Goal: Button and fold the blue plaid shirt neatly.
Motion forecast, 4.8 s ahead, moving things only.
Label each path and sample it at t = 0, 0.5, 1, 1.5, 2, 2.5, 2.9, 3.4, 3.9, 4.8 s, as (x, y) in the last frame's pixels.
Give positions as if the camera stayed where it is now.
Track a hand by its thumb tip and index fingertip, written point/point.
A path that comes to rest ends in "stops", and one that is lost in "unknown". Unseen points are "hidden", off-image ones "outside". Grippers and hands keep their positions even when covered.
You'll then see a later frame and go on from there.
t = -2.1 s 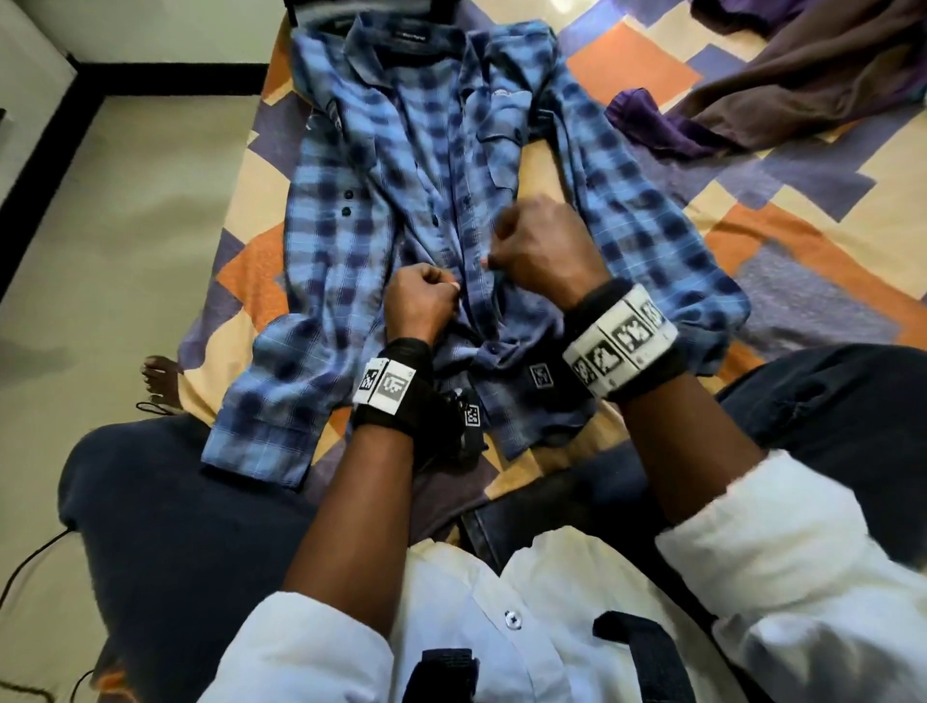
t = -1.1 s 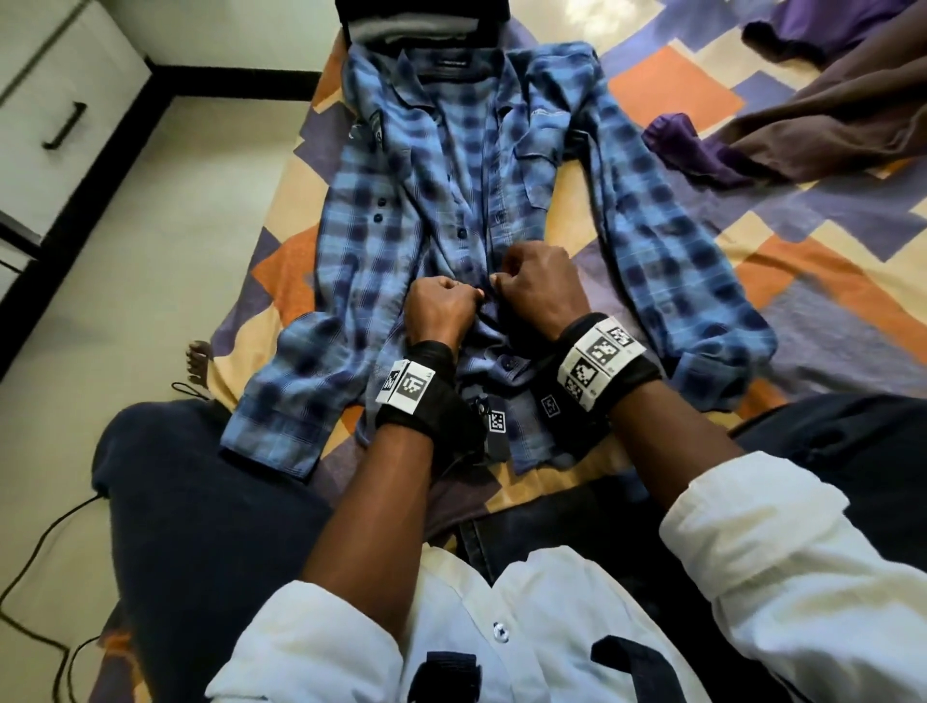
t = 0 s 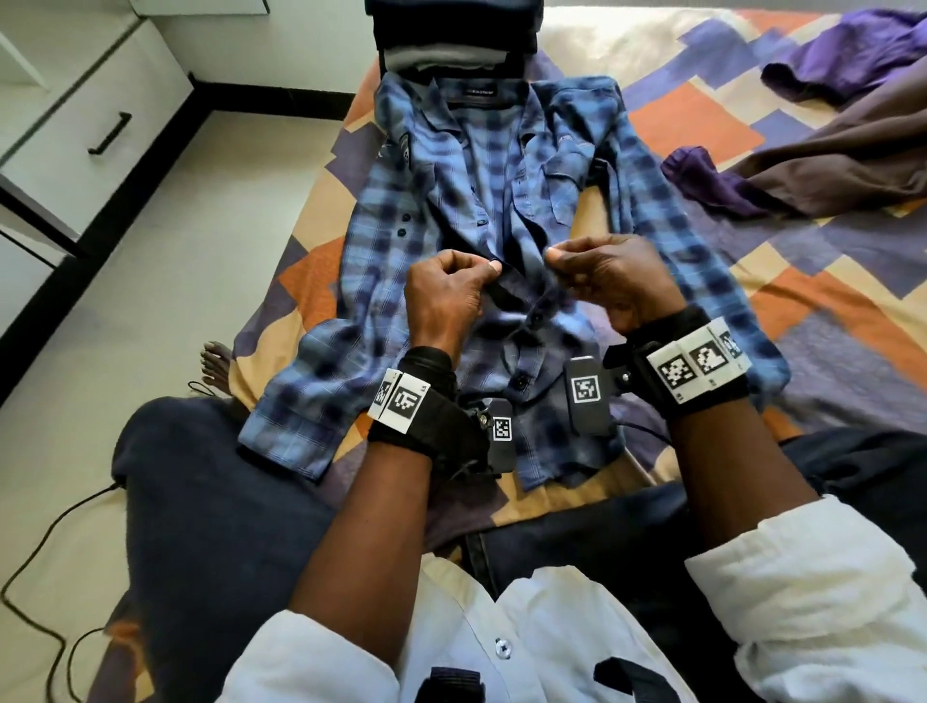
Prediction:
blue plaid shirt: (507, 261) (517, 261) (518, 258) (513, 257) (512, 253) (506, 274) (490, 292) (495, 281) (506, 278) (506, 275)
left hand: (499, 265)/(490, 273) (511, 265)/(513, 272) (508, 264)/(512, 273) (503, 282)/(512, 283) (516, 265)/(515, 283) (496, 314)/(504, 323) (497, 368)/(485, 372) (476, 314)/(477, 317) (493, 292)/(484, 292) (494, 263)/(494, 273)
right hand: (543, 258)/(551, 255) (529, 270)/(534, 261) (529, 274)/(527, 263) (518, 275)/(522, 279) (515, 266)/(517, 274) (521, 312)/(518, 319) (496, 268)/(493, 270) (516, 307)/(532, 308) (523, 261)/(534, 266) (514, 273)/(516, 260)

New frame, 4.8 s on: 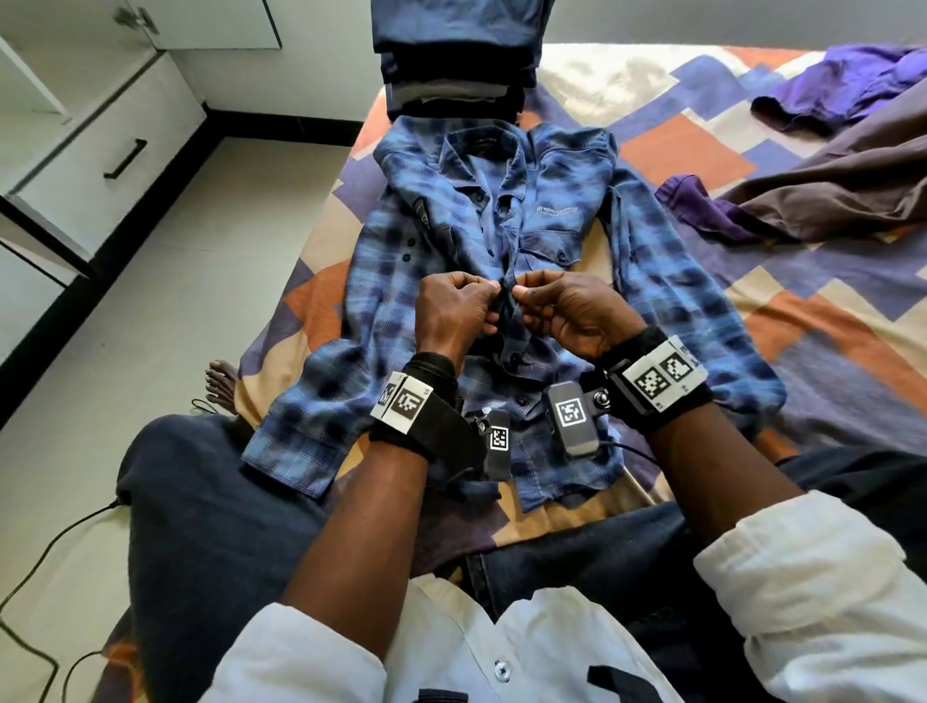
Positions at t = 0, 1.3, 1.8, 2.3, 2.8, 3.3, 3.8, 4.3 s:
blue plaid shirt: (507, 297) (506, 296) (506, 301) (509, 310) (497, 318) (508, 320) stops
left hand: (495, 285)/(495, 296) (497, 292)/(499, 297) (503, 285)/(505, 298) (497, 348)/(500, 352) (507, 383)/(492, 388) (481, 330)/(492, 331) (506, 340)/(491, 346) (498, 307)/(499, 315)
right hand: (514, 296)/(517, 283) (518, 289)/(512, 290) (498, 298)/(509, 300) (520, 335)/(522, 337) (505, 338)/(505, 337) (533, 339)/(545, 338) (518, 337)/(523, 336) (514, 312)/(517, 301)

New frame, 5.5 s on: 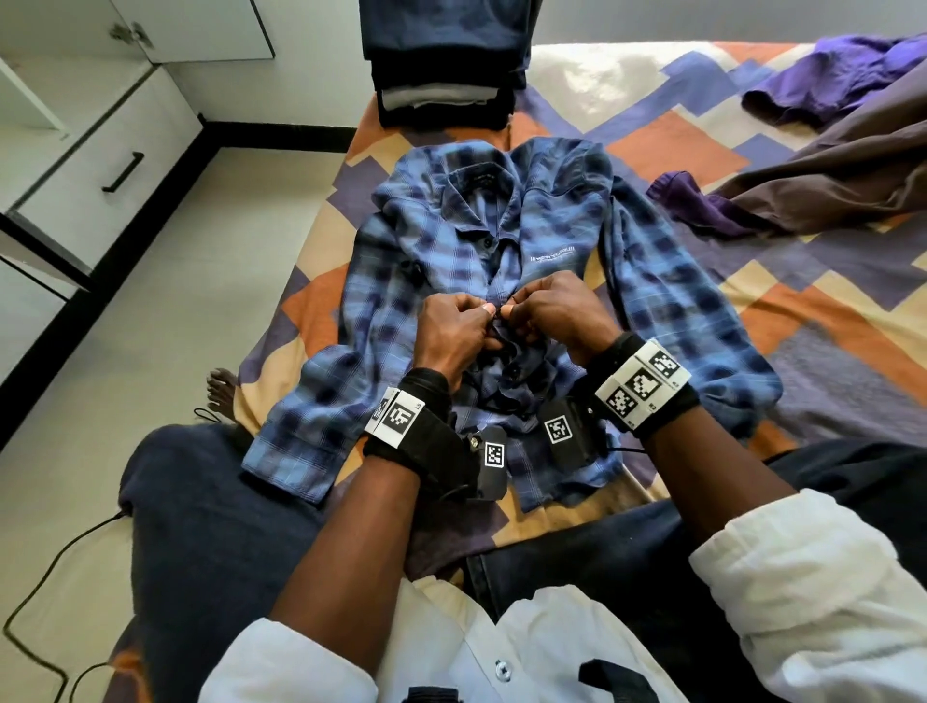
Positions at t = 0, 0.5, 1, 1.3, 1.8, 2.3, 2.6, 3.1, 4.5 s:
left hand: (488, 312)/(494, 323) (499, 385)/(499, 393) (491, 305)/(496, 313) (507, 332)/(498, 339) (502, 323)/(493, 327) (482, 310)/(484, 320) (487, 309)/(490, 316) (489, 313)/(490, 324) (494, 327)/(498, 341)
right hand: (508, 318)/(509, 325) (503, 305)/(504, 304) (492, 343)/(523, 330) (511, 325)/(525, 329) (522, 330)/(526, 321) (514, 312)/(512, 305) (515, 314)/(508, 305) (510, 314)/(509, 306) (516, 330)/(513, 333)

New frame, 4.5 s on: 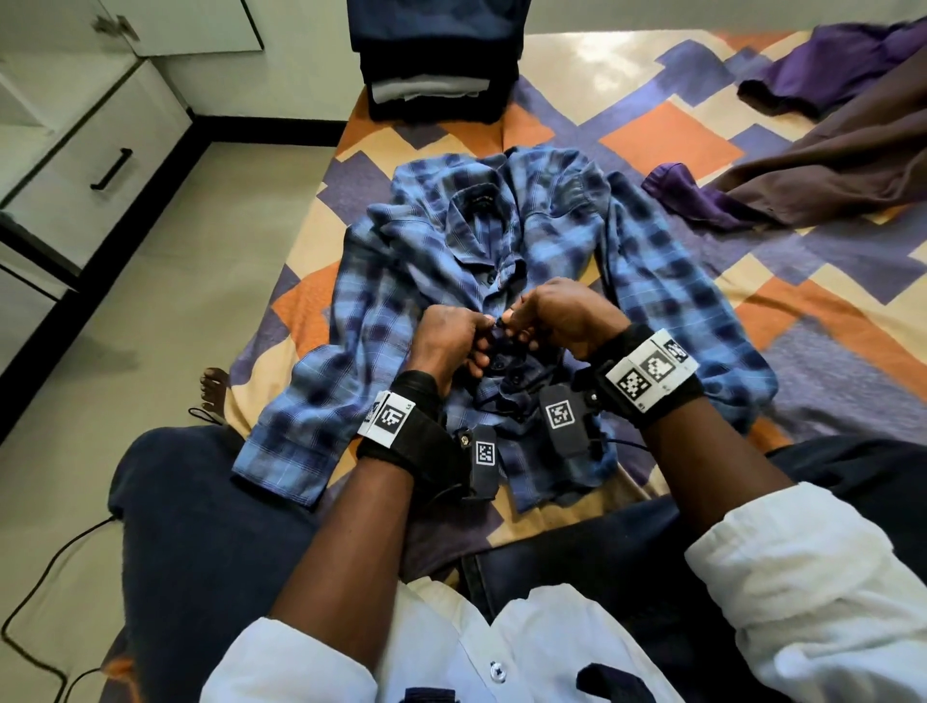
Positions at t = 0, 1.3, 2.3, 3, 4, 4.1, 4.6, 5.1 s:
blue plaid shirt: (500, 336) (490, 333) (489, 334) (487, 334) (482, 336) (493, 327) (507, 272) (569, 229)
brown and purple clothes: (837, 165) (837, 165) (837, 165) (837, 165) (837, 165) (837, 165) outside outside
left hand: (486, 325)/(491, 339) (479, 303)/(465, 296) (483, 296)/(485, 303) (480, 292)/(476, 297) (437, 295)/(446, 306) (410, 279)/(416, 273) (648, 241)/(667, 221) (701, 211)/(694, 210)
right hand: (509, 328)/(506, 331) (500, 299)/(509, 294) (488, 301)/(489, 304) (487, 300)/(486, 303) (484, 313)/(488, 312) (503, 294)/(509, 300) (708, 213)/(706, 217) (908, 96)/(901, 109)

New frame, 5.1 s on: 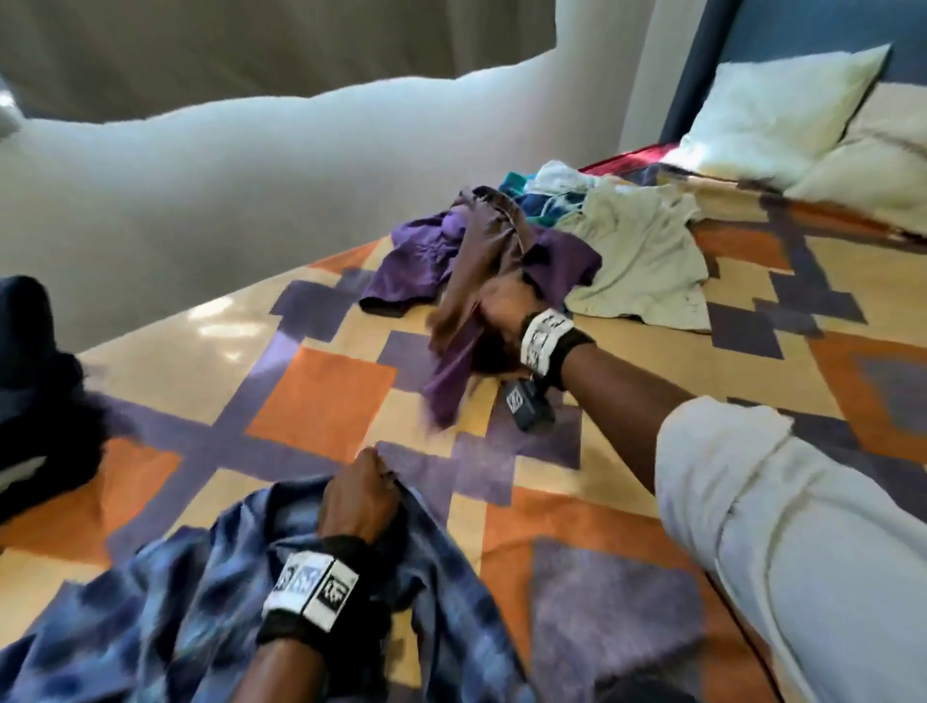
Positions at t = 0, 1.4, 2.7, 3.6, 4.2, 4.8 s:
blue plaid shirt: (246, 594) outside outside outside outside outside
left hand: (384, 473)/(376, 478) outside outside outside outside outside
right hand: (473, 295)/(477, 297) outside (288, 595)/(299, 626) outside outside outside

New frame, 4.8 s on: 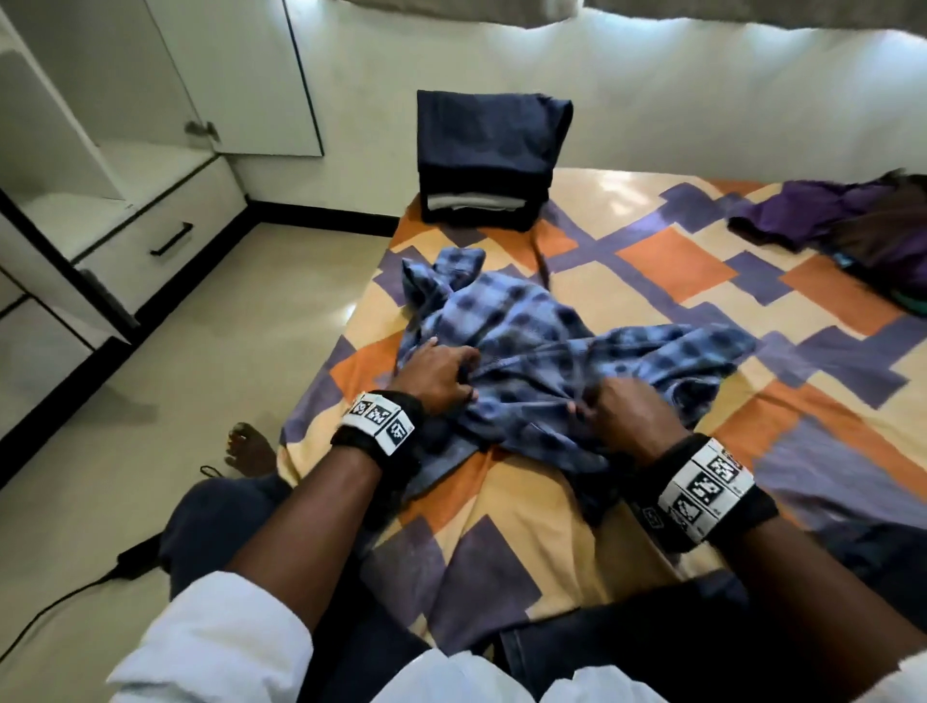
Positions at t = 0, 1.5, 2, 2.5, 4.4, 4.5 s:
blue plaid shirt: (521, 384) (523, 365) (518, 358) (535, 356) (600, 149) (605, 143)
left hand: (473, 388)/(475, 372) (431, 284)/(424, 282) (432, 271)/(439, 268) (449, 272)/(451, 277) (456, 13)/(448, 5) outside
right hand: (578, 406)/(594, 413) (718, 341)/(713, 337) (674, 357)/(681, 358) (686, 309)/(684, 316) outside outside

